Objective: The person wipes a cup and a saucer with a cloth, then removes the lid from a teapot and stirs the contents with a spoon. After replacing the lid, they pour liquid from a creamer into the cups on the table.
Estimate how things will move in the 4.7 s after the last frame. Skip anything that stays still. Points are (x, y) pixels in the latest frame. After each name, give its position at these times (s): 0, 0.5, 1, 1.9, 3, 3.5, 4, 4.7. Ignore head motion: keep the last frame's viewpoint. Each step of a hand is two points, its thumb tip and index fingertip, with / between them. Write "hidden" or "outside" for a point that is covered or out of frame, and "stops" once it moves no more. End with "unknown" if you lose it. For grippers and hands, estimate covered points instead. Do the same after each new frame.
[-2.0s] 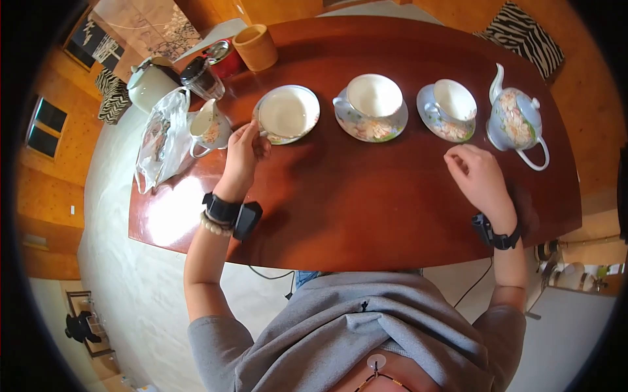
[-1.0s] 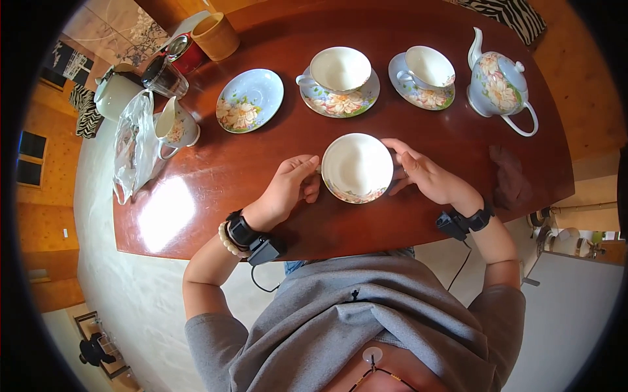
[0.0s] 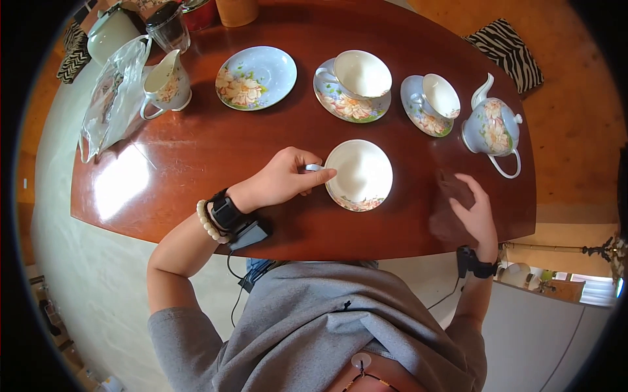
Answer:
blue floral teacup: (358, 175) (354, 177) (357, 178) (359, 179) (370, 153) (402, 61) (408, 75) (400, 97)
brown cloth: (449, 204) (360, 183) (362, 182) (370, 171) (405, 131) (441, 83) (425, 117) (441, 78)
left hand: (331, 174)/(323, 184) (331, 178)/(320, 189) (335, 181)/(312, 194) (337, 185)/(312, 195) (370, 202)/(352, 104) (444, 133)/(374, 17) (426, 133)/(378, 24) (401, 105)/(389, 57)
right hand: (456, 199)/(459, 177) (367, 199)/(362, 190) (376, 195)/(372, 192) (394, 193)/(378, 187) (413, 162)/(422, 127) (429, 58)/(428, 37) (403, 83)/(392, 62) (433, 104)/(458, 63)

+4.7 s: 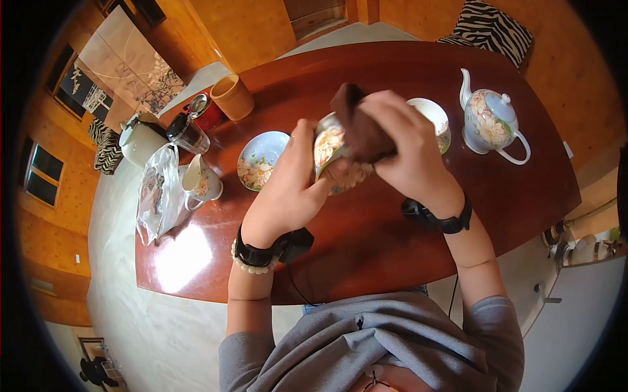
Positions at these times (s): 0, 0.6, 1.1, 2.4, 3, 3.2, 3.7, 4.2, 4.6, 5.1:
blue floral teacup: (341, 157) (360, 182) (347, 173) (356, 214) stops
blue floral saucer: (266, 161) (266, 161) (266, 161) (266, 161) (266, 161) (266, 155) (282, 120) (329, 90) (359, 135) (356, 134)
brown cloth: (361, 127) (358, 140) (379, 156) (424, 210) (428, 199) (429, 201) (442, 164) (325, 156) (342, 130) (335, 130)
left hand: (340, 164)/(322, 129) (351, 156)/(329, 137) (328, 166)/(297, 146) (335, 210)/(338, 218) (256, 176)/(262, 186) (256, 173)/(260, 175) (237, 126)/(233, 104) (259, 92)/(263, 66) (317, 103)/(331, 83) (310, 100)/(322, 83)
right hand: (373, 148)/(364, 109) (374, 149)/(360, 129) (368, 165)/(362, 148) (424, 193)/(422, 178) (434, 174)/(428, 164) (434, 178)/(428, 168) (445, 137)/(448, 108) (350, 168)/(329, 146) (355, 135)/(349, 124) (347, 134)/(340, 120)

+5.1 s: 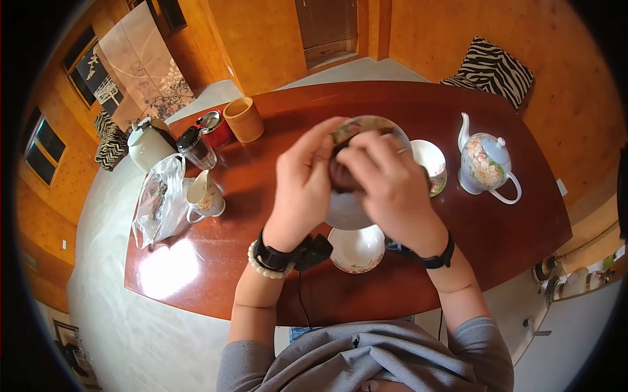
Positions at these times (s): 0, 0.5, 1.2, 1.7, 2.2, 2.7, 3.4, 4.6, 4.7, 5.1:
blue floral saucer: (363, 171) (361, 175) (342, 148) (352, 165) (345, 129) (353, 124) (337, 122) (275, 189) (271, 197) (266, 190)
brown cloth: (345, 167) (356, 154) (395, 127) (406, 139) (413, 128) (421, 128) (360, 182) (500, 145) (522, 159) (488, 229)
left hand: (327, 138)/(338, 123) (334, 138)/(346, 125) (300, 146)/(309, 133) (333, 152)/(333, 156) (313, 136)/(324, 133) (323, 144)/(326, 133) (281, 143)/(300, 120) (247, 208)/(256, 210) (243, 211)/(251, 213) (242, 200)/(248, 202)
right hand: (355, 171)/(351, 159) (374, 157)/(367, 139) (393, 127)/(395, 99) (410, 143)/(408, 107) (406, 128)/(412, 95) (416, 128)/(427, 97) (351, 172)/(356, 147) (507, 125)/(514, 104) (527, 149)/(532, 126) (494, 228)/(488, 212)

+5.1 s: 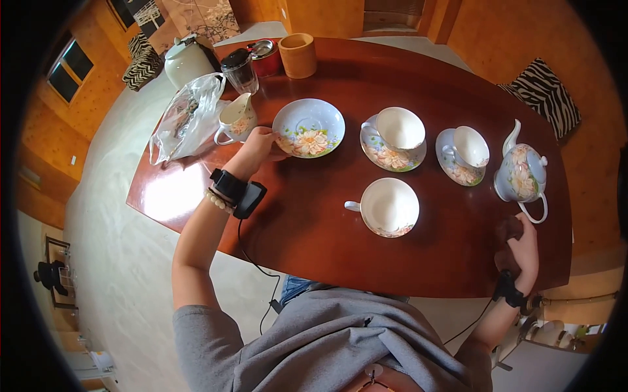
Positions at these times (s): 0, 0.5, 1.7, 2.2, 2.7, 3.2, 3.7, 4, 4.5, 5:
blue floral teacup: (390, 208) (390, 208) (390, 208) (323, 134) (308, 121) stops
brown cloth: (509, 238) (489, 236) (496, 251) stops
blue floral teacup: (399, 130) (399, 130) (399, 130) (399, 130) (399, 130) (399, 130) (399, 130) (401, 139) (401, 210) (393, 213)
left hand: (280, 132)/(285, 136) (281, 131)/(287, 136) (348, 214)/(350, 206) (284, 135)/(289, 141) (276, 119)/(280, 123) (277, 130)/(274, 114) (367, 135)/(357, 115) (370, 130)/(369, 140) (365, 206)/(364, 218) (370, 207)/(359, 219)
right hand: (515, 239)/(515, 221) (489, 241)/(497, 224) (426, 214)/(419, 192) (359, 128)/(339, 123) (331, 106)/(320, 110) (339, 128)/(338, 123) (429, 139)/(431, 124) (425, 146)/(420, 130) (423, 225)/(424, 198) (421, 232)/(422, 208)

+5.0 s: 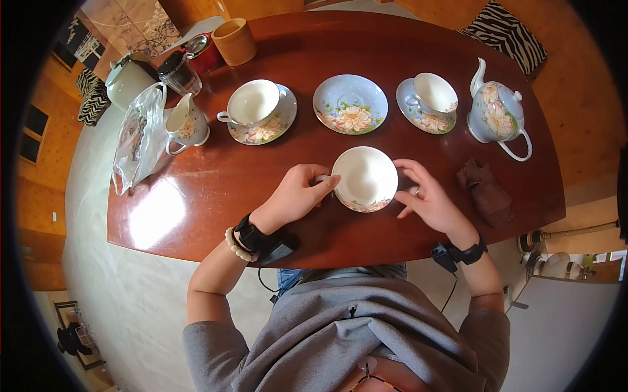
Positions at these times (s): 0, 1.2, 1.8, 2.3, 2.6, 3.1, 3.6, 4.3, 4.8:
brown cloth: (485, 192) (356, 159) (348, 185) (353, 178) (360, 140) (378, 160) (390, 161) (428, 75) (415, 97)
blue floral teacup: (364, 179) (357, 185) (356, 185) (357, 180) (359, 183) (355, 186) (355, 176) (342, 99) (354, 113)
left hand: (337, 178)/(329, 193) (337, 192)/(323, 197) (338, 195)/(319, 200) (338, 190)/(330, 189) (338, 194)/(328, 193) (343, 199)/(331, 196) (344, 191)/(330, 193) (342, 143)/(296, 55) (377, 192)/(306, 62)
right hand: (399, 193)/(395, 167) (386, 172)/(376, 160) (362, 205)/(356, 197) (384, 195)/(372, 189) (402, 160)/(374, 129) (384, 170)/(372, 142) (381, 165)/(381, 142) (391, 95)/(418, 53) (377, 114)/(400, 80)

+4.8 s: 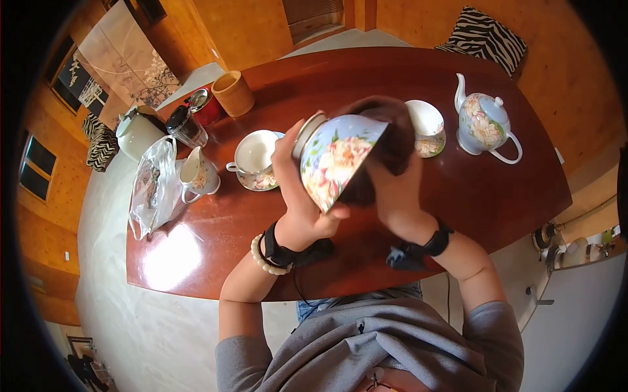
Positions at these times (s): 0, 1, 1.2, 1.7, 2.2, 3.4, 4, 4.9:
brown cloth: (385, 137) (391, 148) (365, 175) (386, 151) (372, 160) (377, 197) (423, 163) (418, 152)
blue floral teacup: (339, 159) (352, 179) (361, 200) (368, 186) (353, 188) (355, 215) stops
blue floral saucer: (344, 142) (344, 142) (344, 142) (344, 142) (344, 142) (344, 142) (344, 142) (344, 120)
left hand: (362, 222)/(293, 123) (352, 181)/(343, 144) (361, 194)/(353, 154) (337, 171)/(350, 163) (331, 173)/(327, 153) (322, 217)/(323, 219) (314, 191)/(316, 210) (309, 109)/(311, 102)
right hand: (360, 155)/(377, 120) (380, 172)/(381, 131) (387, 184)/(372, 156) (391, 167)/(383, 135) (378, 179)/(368, 146) (373, 197)/(365, 183) (423, 152)/(421, 136) (415, 130)/(415, 108)

